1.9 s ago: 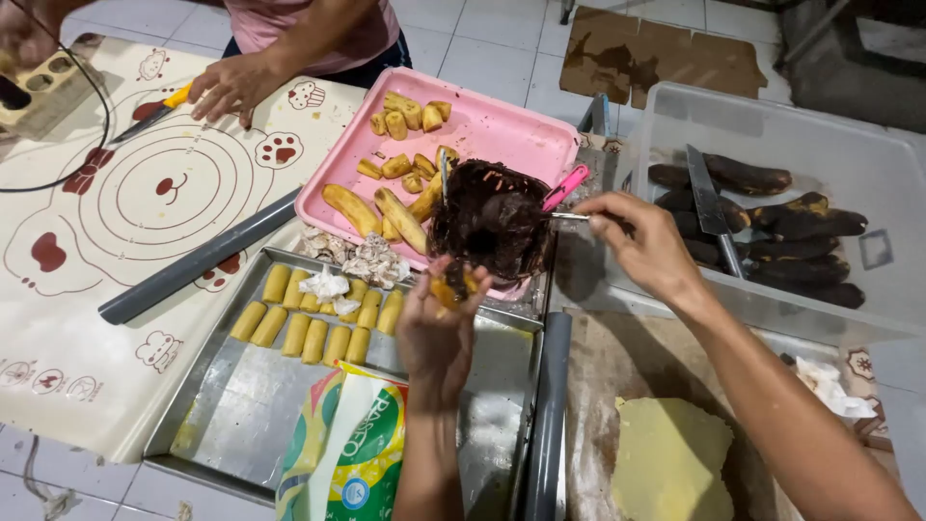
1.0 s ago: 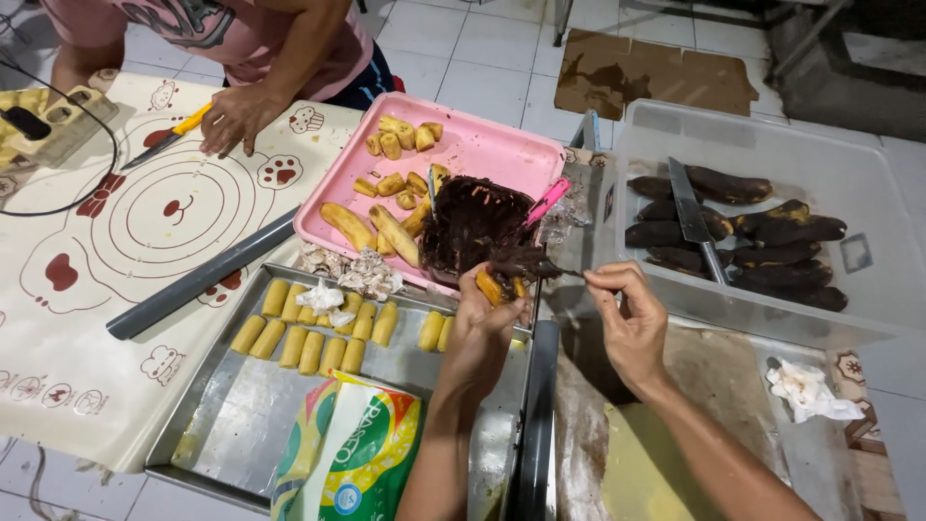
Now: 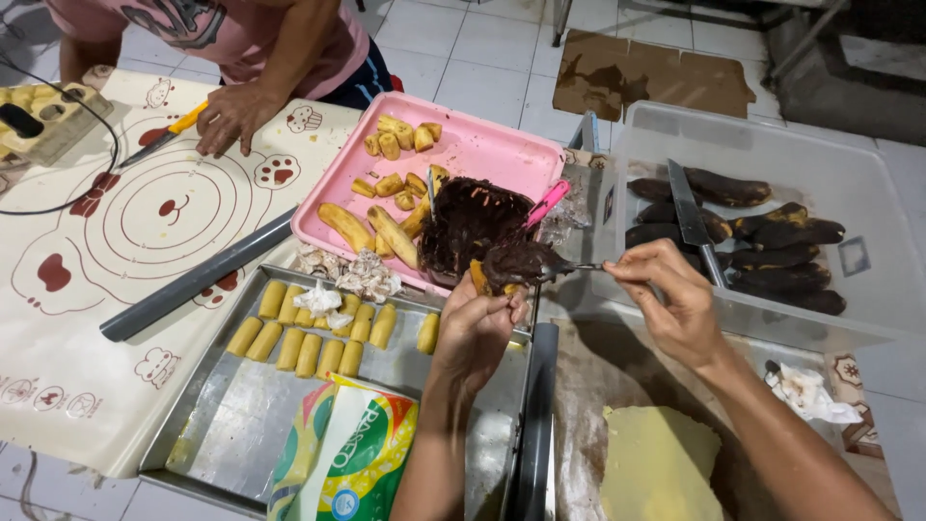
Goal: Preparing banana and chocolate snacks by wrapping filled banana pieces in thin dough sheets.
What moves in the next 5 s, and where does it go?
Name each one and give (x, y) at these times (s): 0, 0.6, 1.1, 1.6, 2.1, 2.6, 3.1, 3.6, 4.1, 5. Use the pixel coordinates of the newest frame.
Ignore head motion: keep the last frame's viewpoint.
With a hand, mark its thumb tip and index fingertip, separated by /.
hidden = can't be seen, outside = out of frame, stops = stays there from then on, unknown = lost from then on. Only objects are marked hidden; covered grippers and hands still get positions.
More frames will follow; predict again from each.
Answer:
metal spoon coated in chocolate: (547, 266) (551, 226) (509, 261) (518, 266) stops
banana piece topped with chocolate: (491, 279) (488, 286) (488, 294) (539, 311) (643, 359) (675, 450) (668, 472) (657, 472) (662, 470) (663, 476)
left hand: (512, 300)/(498, 266) (510, 311)/(480, 251) (431, 293)/(478, 268) (482, 318)/(527, 279) (635, 394)/(626, 332) (680, 485)/(663, 426) (661, 500)/(655, 461) (642, 494)/(630, 447) (650, 503)/(656, 469) (626, 483)/(621, 440)
right hand: (619, 276)/(609, 271) (629, 239)/(608, 236) (541, 272)/(521, 256) (542, 355)/(578, 317) (652, 398)/(667, 362) (701, 483)/(694, 437) (689, 474)/(673, 445) (696, 481)/(672, 450) (672, 498)/(674, 439) (730, 499)/(723, 445)

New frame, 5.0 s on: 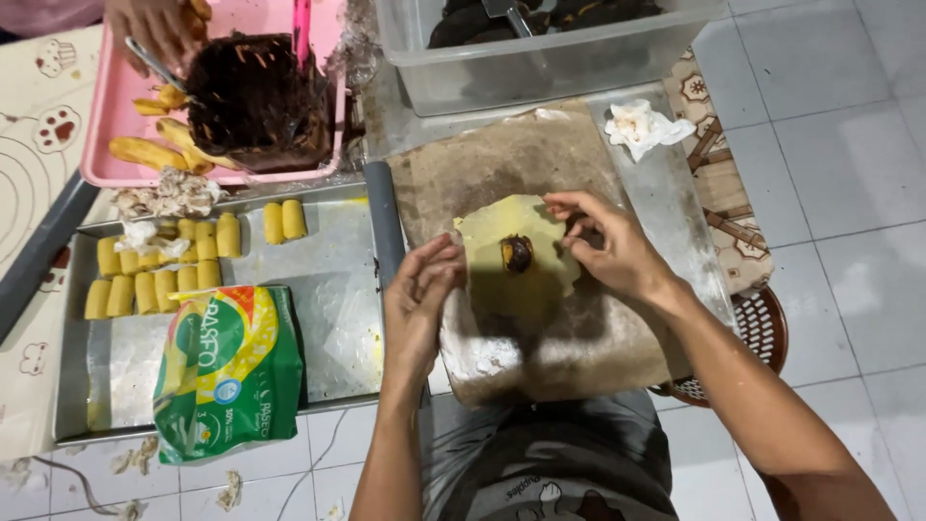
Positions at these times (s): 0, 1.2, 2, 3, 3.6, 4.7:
plain banana slice: hidden hidden hidden hidden (182, 165) (463, 204)
left hand: (452, 270)/(445, 236) (360, 267)/(365, 241) (205, 234)/(230, 219) (185, 162)/(181, 153) (169, 170)/(178, 153) (468, 219)/(456, 186)
right hand: (569, 248)/(549, 202) (497, 221)/(476, 194) (472, 171)/(449, 156) (441, 149)/(412, 134) (516, 22)/(537, 14) (481, 221)/(458, 179)

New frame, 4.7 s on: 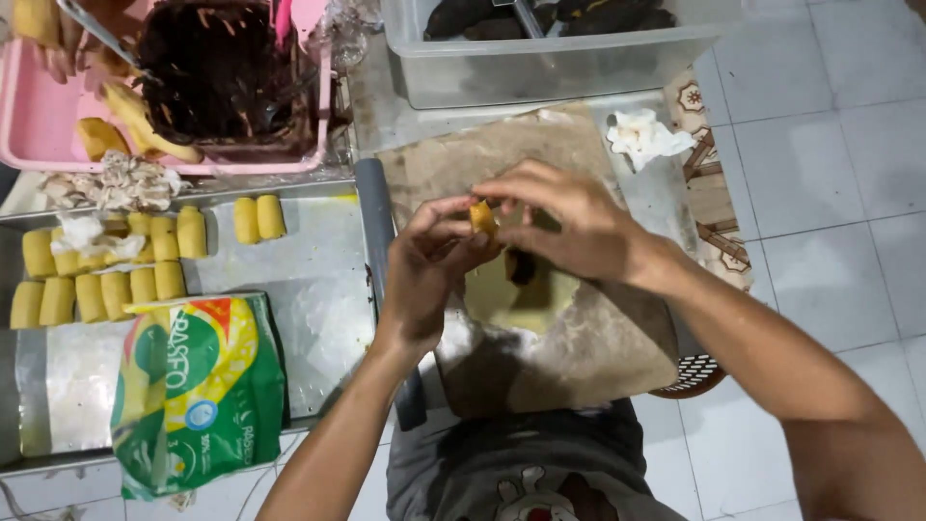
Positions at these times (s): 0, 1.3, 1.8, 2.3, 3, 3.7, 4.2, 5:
plain banana slice: (482, 219) (561, 253) (534, 256) (528, 266) (534, 272) (536, 267) stops
crumpled white tissue: (645, 137) (645, 137) (645, 137) (645, 137) (645, 137) (645, 137) (627, 133) (632, 147)
left hand: (487, 235)/(472, 197) (510, 257)/(522, 226) (499, 286)/(499, 257) (505, 286)/(510, 255) (505, 293)/(510, 259) (509, 281)/(519, 264) (477, 228)/(505, 214) (524, 101)/(612, 124)
right hand: (502, 238)/(478, 192) (566, 268)/(572, 240) (531, 262)/(533, 241) (540, 283)/(532, 263) (552, 274)/(543, 256) (548, 272)/(540, 249) (641, 158)/(632, 122) (660, 165)/(657, 153)

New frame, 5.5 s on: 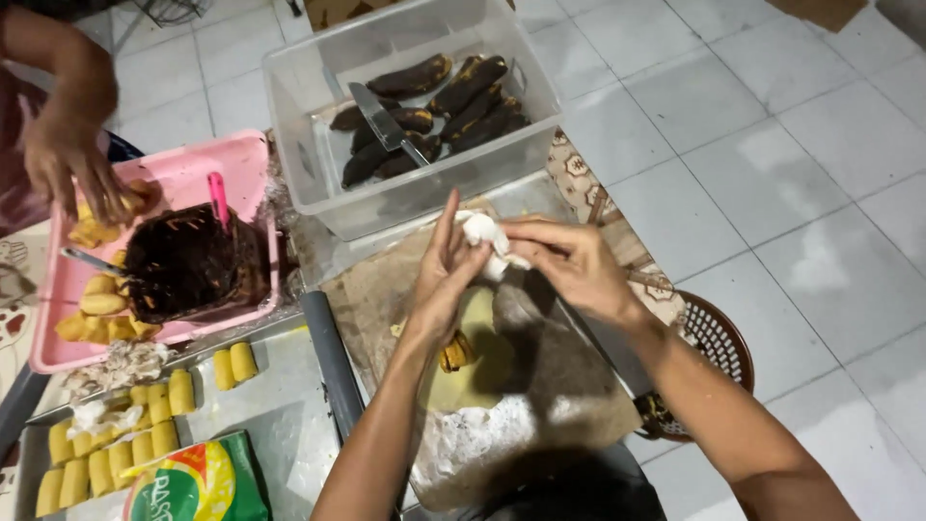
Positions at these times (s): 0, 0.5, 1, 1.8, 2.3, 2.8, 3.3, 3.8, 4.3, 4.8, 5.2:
crumpled white tissue: (491, 243) (515, 178) (506, 195) (510, 225) (507, 209) (478, 233) (433, 259) (410, 281) (501, 204) (496, 203) (434, 292)
left hand: (491, 244)/(449, 191) (405, 323)/(388, 289) (426, 318)/(404, 258) (487, 279)/(385, 209) (352, 277)/(388, 228) (337, 279)/(383, 229) (345, 267)/(452, 223) (431, 264)/(423, 222) (401, 322)/(378, 277) (318, 309)/(383, 268) (334, 272)/(402, 228)
right hand: (513, 249)/(498, 234) (536, 191)/(516, 191) (522, 204)/(505, 200) (518, 212)/(505, 204) (517, 208)/(506, 207) (499, 239)/(484, 235) (451, 270)/(427, 265) (437, 283)/(409, 287) (515, 206)/(507, 202) (510, 212)/(499, 205) (460, 298)/(446, 297)

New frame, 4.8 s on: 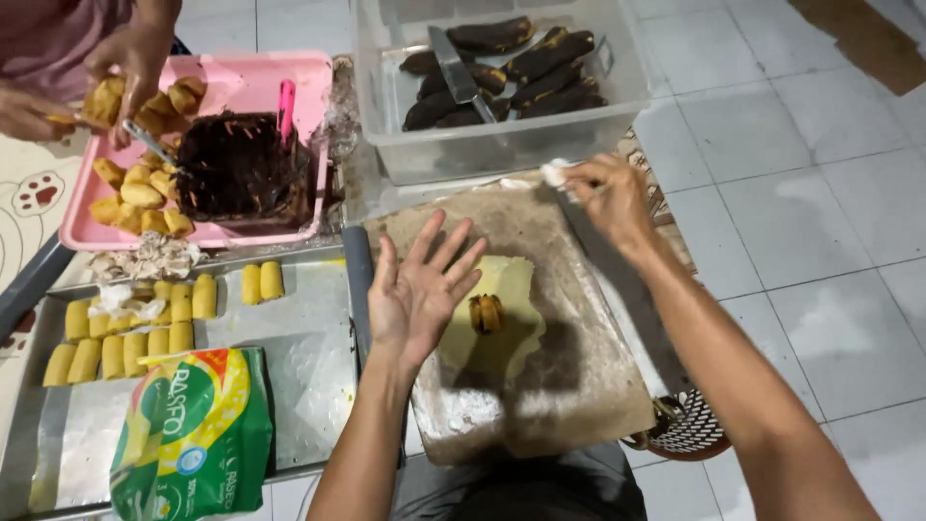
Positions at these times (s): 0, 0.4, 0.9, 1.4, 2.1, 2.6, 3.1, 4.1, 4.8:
crumpled white tissue: (558, 177) (490, 245) (561, 209) (548, 189) (617, 219) (635, 217) (591, 215) (558, 244) (594, 225)
left hand: (375, 236)/(442, 212) (400, 203)/(466, 178) (581, 243)/(569, 180) (539, 207)/(552, 189) (597, 232)/(612, 219) (622, 221)/(641, 213) (595, 214)/(606, 195) (548, 175)/(530, 129) (519, 161)/(533, 103)
right hand: (568, 190)/(560, 180) (517, 256)/(501, 254) (571, 215)/(574, 187) (706, 179)/(616, 163) (760, 197)/(672, 150) (814, 189)/(725, 138) (594, 254)/(600, 214) (575, 232)/(565, 212) (609, 223)/(604, 210)

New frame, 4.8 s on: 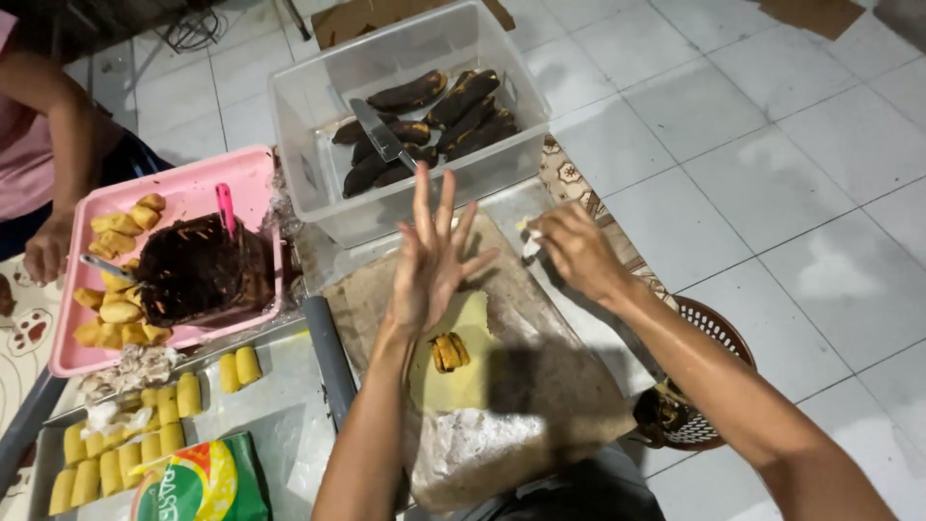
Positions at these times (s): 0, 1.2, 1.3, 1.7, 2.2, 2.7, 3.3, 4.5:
crumpled white tissue: (532, 243) (498, 211) stops
left hand: (398, 220)/(420, 160) (393, 364)/(384, 332) (405, 396)/(391, 358) (435, 421)/(392, 375) (423, 399)/(392, 362) (416, 373)/(403, 354) (412, 366)/(404, 358) (413, 366)/(408, 363)
right hand: (540, 241)/(531, 230) (520, 217)/(489, 188) (490, 229)/(462, 216) (434, 328)/(391, 343) (412, 340)/(413, 336) (409, 341)/(406, 340) (416, 340)/(398, 342) (419, 343)/(419, 344)

